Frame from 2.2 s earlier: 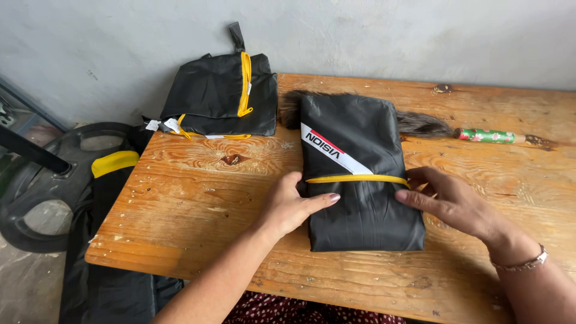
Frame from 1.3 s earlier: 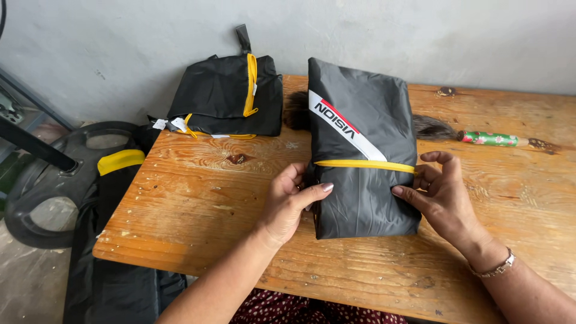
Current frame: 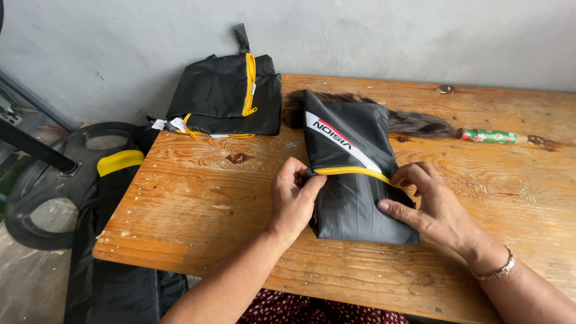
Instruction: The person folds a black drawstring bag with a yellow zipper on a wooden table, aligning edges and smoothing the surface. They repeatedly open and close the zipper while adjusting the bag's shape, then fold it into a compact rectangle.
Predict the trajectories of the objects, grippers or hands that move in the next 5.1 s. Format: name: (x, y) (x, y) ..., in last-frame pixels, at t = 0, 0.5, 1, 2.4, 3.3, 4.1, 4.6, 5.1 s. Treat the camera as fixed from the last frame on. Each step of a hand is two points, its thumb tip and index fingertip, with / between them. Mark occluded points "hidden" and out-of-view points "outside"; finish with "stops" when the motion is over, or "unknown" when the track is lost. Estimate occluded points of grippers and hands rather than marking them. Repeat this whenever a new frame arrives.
black VISION bag with yellow zipper: (356, 167) (356, 168) (362, 164) (357, 157) (384, 159) (366, 170) (359, 169) (352, 158)
left hand: (322, 176)/(306, 182) (319, 181)/(316, 175) (345, 211)/(315, 167) (379, 192)/(381, 150) (389, 192)/(416, 106) (394, 197)/(370, 172) (394, 192)/(370, 173) (371, 159)/(367, 167)
right hand: (383, 205)/(392, 187) (352, 241)/(371, 181) (393, 241)/(405, 153) (399, 187)/(403, 189) (433, 172)/(418, 144) (418, 185)/(403, 156) (405, 170)/(396, 165) (393, 172)/(396, 153)

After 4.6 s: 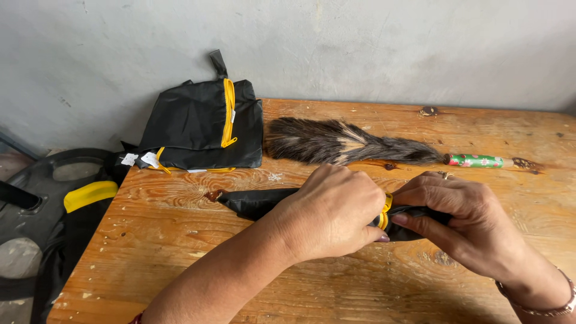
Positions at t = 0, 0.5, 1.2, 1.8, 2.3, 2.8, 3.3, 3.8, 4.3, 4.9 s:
black VISION bag with yellow zipper: (347, 212) (338, 203) (331, 222) (336, 223) (321, 230) (348, 179) (358, 178) (355, 183) (358, 183) (369, 157)
left hand: (385, 237)/(358, 213) (359, 205)/(355, 212) (319, 279)/(323, 271) (386, 312)/(371, 220) outside/(384, 231) (387, 265)/(384, 178) (399, 243)/(392, 181) (383, 253)/(394, 204) (376, 216)/(380, 220) (354, 204)/(350, 175)
right hand: (397, 218)/(387, 211) (384, 220)/(386, 199) (397, 222)/(398, 216) (400, 211)/(385, 220) (382, 235)/(397, 241) (402, 182)/(398, 190) (413, 181)/(411, 197) (409, 198)/(413, 212) (409, 212)/(429, 225) (451, 189)/(414, 199)

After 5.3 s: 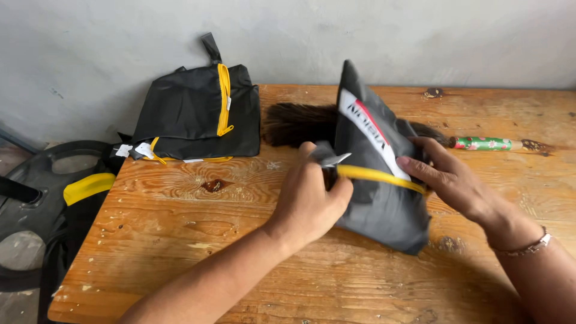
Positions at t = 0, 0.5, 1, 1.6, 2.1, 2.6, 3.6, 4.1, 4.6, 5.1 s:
black VISION bag with yellow zipper: (380, 164) (361, 183) (344, 189) (347, 190) (338, 180) (339, 179) (349, 178) (357, 182) (345, 181) (331, 181)
left hand: (340, 176)/(334, 172) (387, 231)/(379, 175) (391, 224)/(357, 195) (383, 227)/(375, 184) (366, 196)/(328, 151) (362, 260)/(353, 160) (342, 247)/(319, 188) (319, 194)/(305, 208) (315, 216)/(293, 237) (312, 230)/(294, 237)
right hand: (402, 158)/(405, 140) (393, 232)/(391, 161) (418, 216)/(396, 185) (413, 225)/(420, 226) (380, 231)/(368, 182) (378, 228)/(375, 200) (394, 246)/(403, 209) (377, 225)/(368, 174) (347, 252)/(358, 225) (347, 261)/(347, 212)

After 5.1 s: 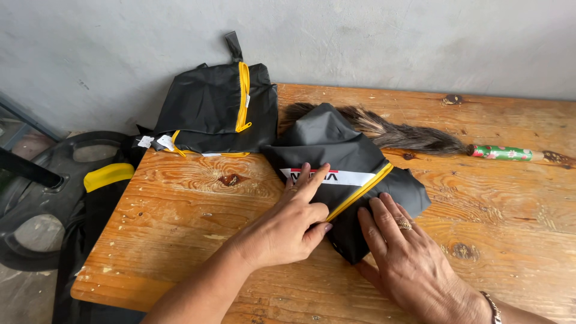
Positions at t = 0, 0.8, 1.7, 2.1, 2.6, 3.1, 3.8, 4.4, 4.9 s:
black VISION bag with yellow zipper: (347, 180) (352, 186) (350, 187) (349, 187) (346, 181) (337, 186) (324, 205) (367, 174) (392, 196)
left hand: (327, 226)/(309, 232) (387, 173)/(390, 158) (391, 177)/(390, 162) (430, 176)/(416, 178) (425, 164)/(411, 171) (401, 159)/(384, 166) (379, 177)/(358, 166) (418, 154)/(396, 145) (421, 217)/(384, 177)
right hand: (359, 260)/(362, 211) (356, 290)/(358, 227) (353, 292)/(351, 231) (346, 296)/(348, 233) (360, 263)/(361, 219) (357, 270)/(389, 193) (386, 263)/(382, 190) (416, 213)/(438, 164) (447, 214)/(450, 189)

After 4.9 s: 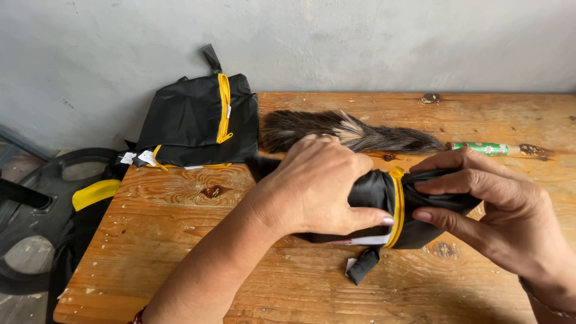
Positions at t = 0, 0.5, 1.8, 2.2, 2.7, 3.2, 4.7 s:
black VISION bag with yellow zipper: (364, 202) (366, 208) (370, 207) (369, 205) (368, 201) (360, 207) (341, 264)
left hand: (392, 222)/(358, 184) (396, 227)/(377, 194) (405, 224)/(378, 195) (414, 216)/(378, 186) (420, 217)/(386, 184) (412, 205)/(366, 179) (373, 190)/(362, 201)
right hand: (417, 218)/(418, 193) (423, 222)/(412, 219) (427, 198)/(435, 197) (422, 197)/(420, 200) (422, 195)/(426, 197) (421, 193)/(418, 187) (377, 203)/(381, 196)

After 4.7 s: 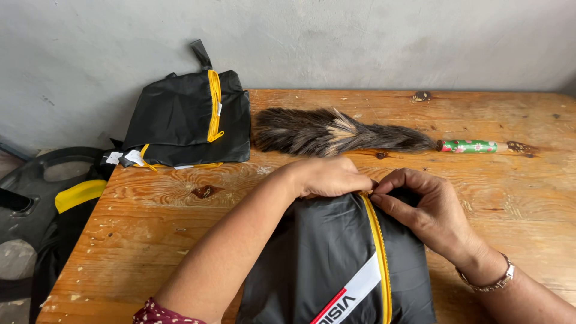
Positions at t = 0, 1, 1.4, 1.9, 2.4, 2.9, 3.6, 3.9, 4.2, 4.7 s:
black VISION bag with yellow zipper: (337, 263) (338, 264) (341, 201) (400, 122) (377, 127) (341, 157) (339, 166) (342, 161) (343, 161) (337, 162)
left hand: (369, 188)/(358, 199) (380, 191)/(383, 190) (382, 164)/(377, 150) (429, 197)/(344, 108) (361, 191)/(336, 113) (325, 209)/(299, 160) (310, 189)/(299, 178) (311, 185)/(306, 176) (317, 207)/(309, 177) (322, 217)/(299, 188)
right hand: (373, 201)/(377, 194) (372, 203)/(374, 199) (398, 169)/(393, 162) (462, 143)/(478, 143) (425, 163)/(422, 159) (385, 176)/(386, 173) (343, 228)/(355, 168) (347, 219)/(362, 166) (351, 217)/(368, 169) (347, 220)/(362, 172)

